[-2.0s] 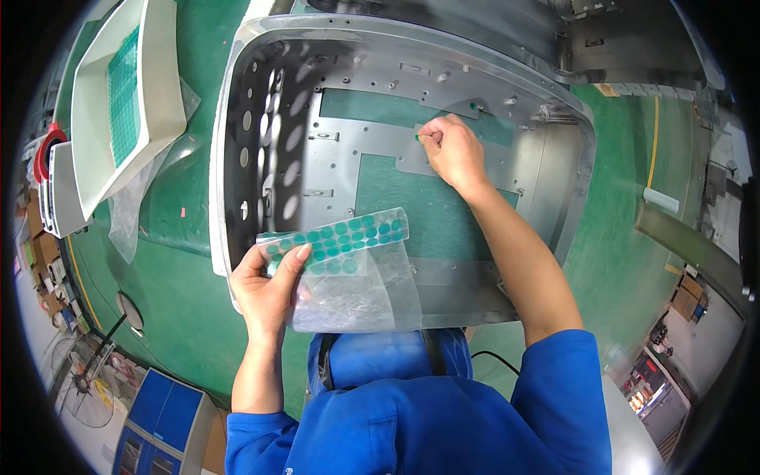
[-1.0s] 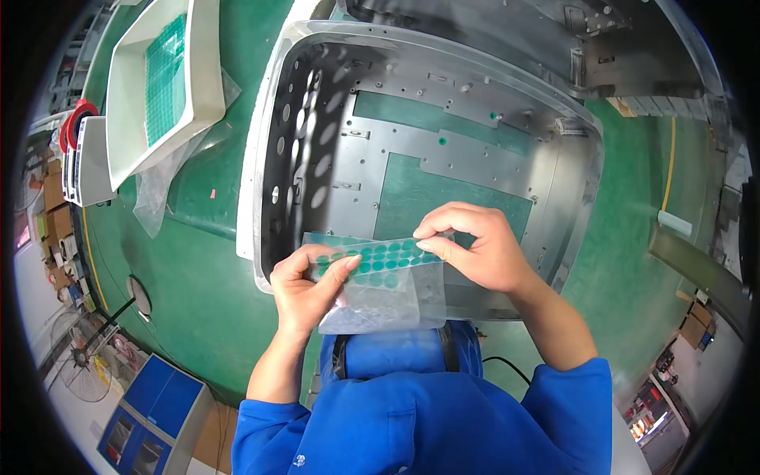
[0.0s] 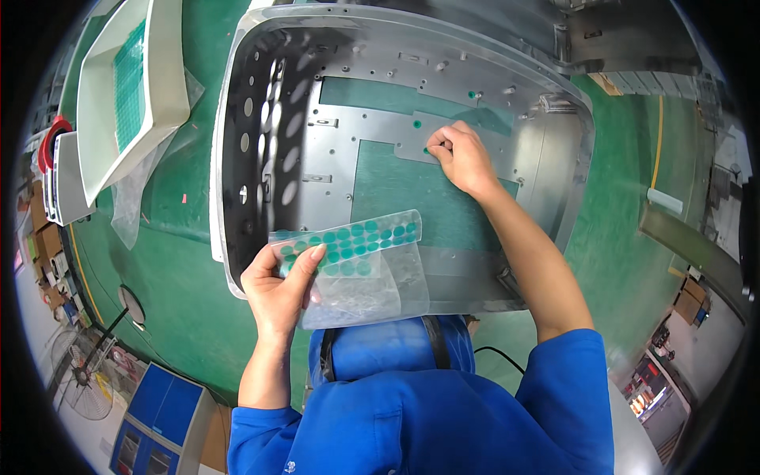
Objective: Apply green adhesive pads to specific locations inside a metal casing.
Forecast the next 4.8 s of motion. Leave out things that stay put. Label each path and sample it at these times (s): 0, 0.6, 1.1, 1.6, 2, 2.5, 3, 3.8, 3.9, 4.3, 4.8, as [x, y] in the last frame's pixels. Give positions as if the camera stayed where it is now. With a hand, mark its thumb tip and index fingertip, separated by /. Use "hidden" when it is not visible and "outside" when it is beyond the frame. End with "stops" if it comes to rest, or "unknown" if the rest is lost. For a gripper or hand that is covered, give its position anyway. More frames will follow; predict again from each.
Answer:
clear sheet of green adhesive dots: [352, 256] [354, 255] [345, 271] [322, 354] [314, 352] [310, 345] [338, 340] [340, 337] [339, 337] [335, 336] [358, 347]
right hand: [434, 152]/[433, 148] [434, 151]/[434, 147] [436, 123]/[444, 119] [348, 330]/[342, 322] [340, 324]/[334, 326] [336, 315]/[333, 317] [345, 183]/[345, 182] [343, 183]/[345, 182] [342, 184]/[344, 181] [342, 174]/[346, 160] [381, 326]/[374, 320]

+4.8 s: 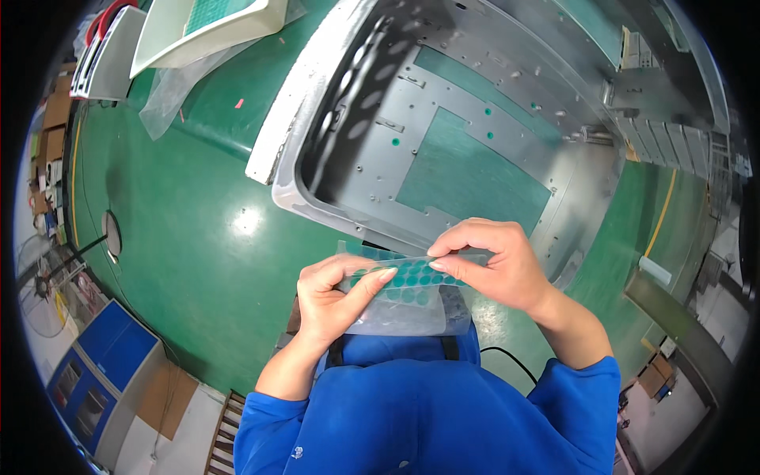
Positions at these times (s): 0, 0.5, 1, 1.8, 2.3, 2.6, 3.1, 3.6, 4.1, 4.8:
clear sheet of green adhesive dots: [410, 285] [423, 288] [411, 291] [370, 305] [373, 305] [372, 305] [350, 291] [595, 137] [546, 149] [517, 124]
left hand: [385, 274]/[380, 269] [401, 270]/[392, 269] [379, 273]/[365, 282] [334, 294]/[329, 297] [337, 295]/[332, 293] [336, 294]/[331, 294] [277, 274]/[268, 264] [588, 113]/[598, 104] [536, 119]/[535, 114] [520, 92]/[508, 90]
right hand: [443, 264]/[439, 255] [452, 263]/[451, 258] [457, 238]/[457, 236] [452, 219]/[451, 218] [451, 221]/[451, 219] [450, 222]/[451, 218] [468, 199]/[475, 192] [615, 158]/[623, 143] [570, 158]/[582, 158] [552, 182]/[553, 183]

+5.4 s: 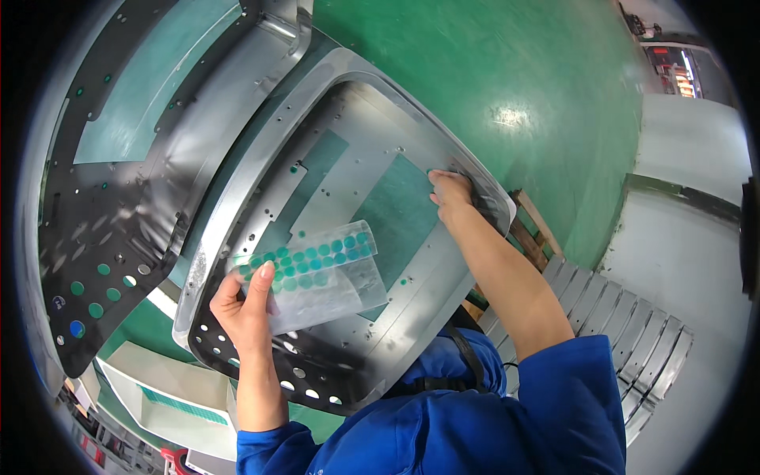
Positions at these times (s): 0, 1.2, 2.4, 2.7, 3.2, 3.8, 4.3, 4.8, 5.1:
clear sheet of green adhesive dots: [313, 271] [317, 269] [236, 333] [329, 391] [462, 443] [502, 377] [490, 356] [480, 351] [482, 349]
left hand: [265, 264]/[264, 269] [268, 261]/[267, 267] [190, 356]/[190, 353] [287, 412]/[281, 412] [466, 441]/[464, 448] [492, 375]/[492, 375] [477, 362]/[474, 361] [468, 360]/[463, 359] [467, 357]/[464, 357]
right hand: [429, 174]/[429, 172] [426, 174]/[428, 174] [420, 205]/[427, 174] [400, 213]/[398, 189] [479, 434]/[469, 434] [507, 360]/[507, 362] [491, 262]/[490, 259] [474, 242]/[472, 239] [474, 242]/[473, 239]

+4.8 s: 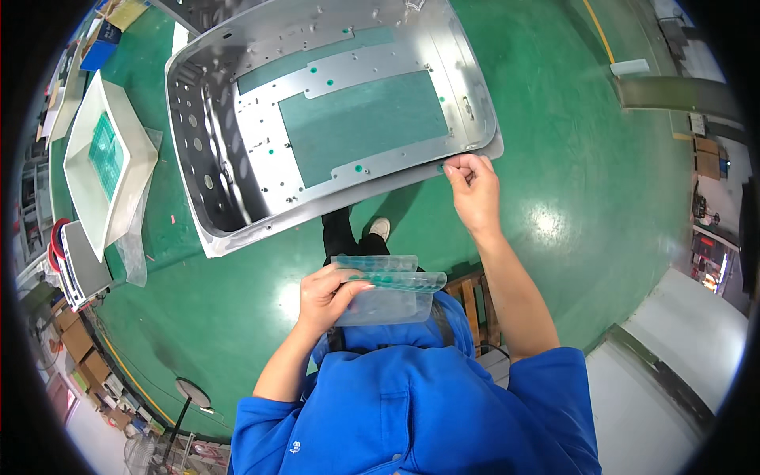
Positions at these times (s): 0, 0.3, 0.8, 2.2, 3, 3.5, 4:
clear sheet of green adhesive dots: [387, 286] [391, 285] [396, 287] [279, 318] [261, 304] [263, 306] [266, 312]
left hand: [367, 285]/[362, 281] [369, 282]/[365, 281] [372, 283]/[367, 282] [295, 322]/[287, 312] [251, 305]/[249, 299] [254, 309]/[250, 300] [255, 311]/[253, 305]
right hand: [449, 169]/[449, 166] [449, 168]/[450, 165] [447, 168]/[449, 166] [274, 301]/[272, 294] [295, 225]/[299, 224] [294, 223]/[299, 222] [299, 222]/[301, 215]

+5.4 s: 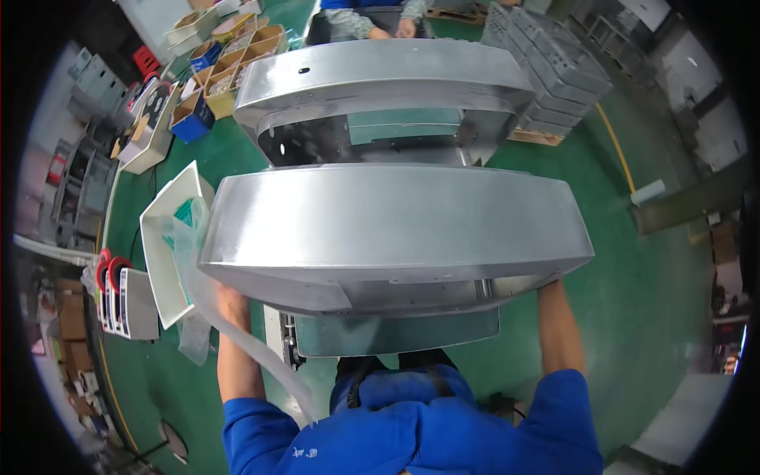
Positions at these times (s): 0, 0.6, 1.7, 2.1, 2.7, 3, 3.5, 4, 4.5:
clear sheet of green adhesive dots: [192, 237] [272, 218] [384, 301] [385, 281] [401, 291] [402, 292] [402, 292] [367, 311] [340, 341]
grey metal casing: [398, 237] [396, 287] stops
left hand: [233, 272]/[241, 270] [254, 244]/[265, 241] [370, 299]/[370, 295] [375, 273]/[375, 274] [375, 281]/[374, 284] [375, 281]/[375, 284] [375, 281]/[376, 286] [341, 307]/[342, 308] [334, 332]/[332, 332]
right hand: [528, 229]/[511, 225] [488, 224]/[475, 231] [389, 288]/[388, 282] [394, 253]/[396, 248] [409, 216]/[409, 215] [409, 215]/[410, 214] [409, 216]/[410, 217] [377, 230]/[378, 224] [338, 321]/[334, 317]

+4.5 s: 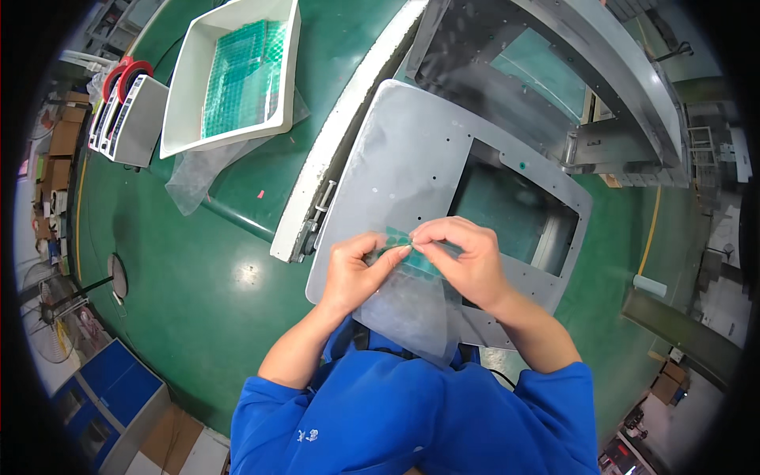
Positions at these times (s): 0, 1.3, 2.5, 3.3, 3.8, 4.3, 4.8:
clear sheet of green adhesive dots: [410, 267] [421, 260] [446, 307] [451, 310] [451, 311] [447, 322] [441, 335]
left hand: [403, 252]/[397, 249] [398, 238]/[396, 238] [440, 292]/[443, 289] [436, 281]/[435, 283] [436, 280]/[435, 283] unknown
right hand: [424, 244]/[424, 238] [442, 181]/[444, 178] [459, 297]/[463, 290] [493, 266]/[493, 264] [493, 262]/[493, 260] [490, 261]/[492, 261] [464, 289]/[467, 280]

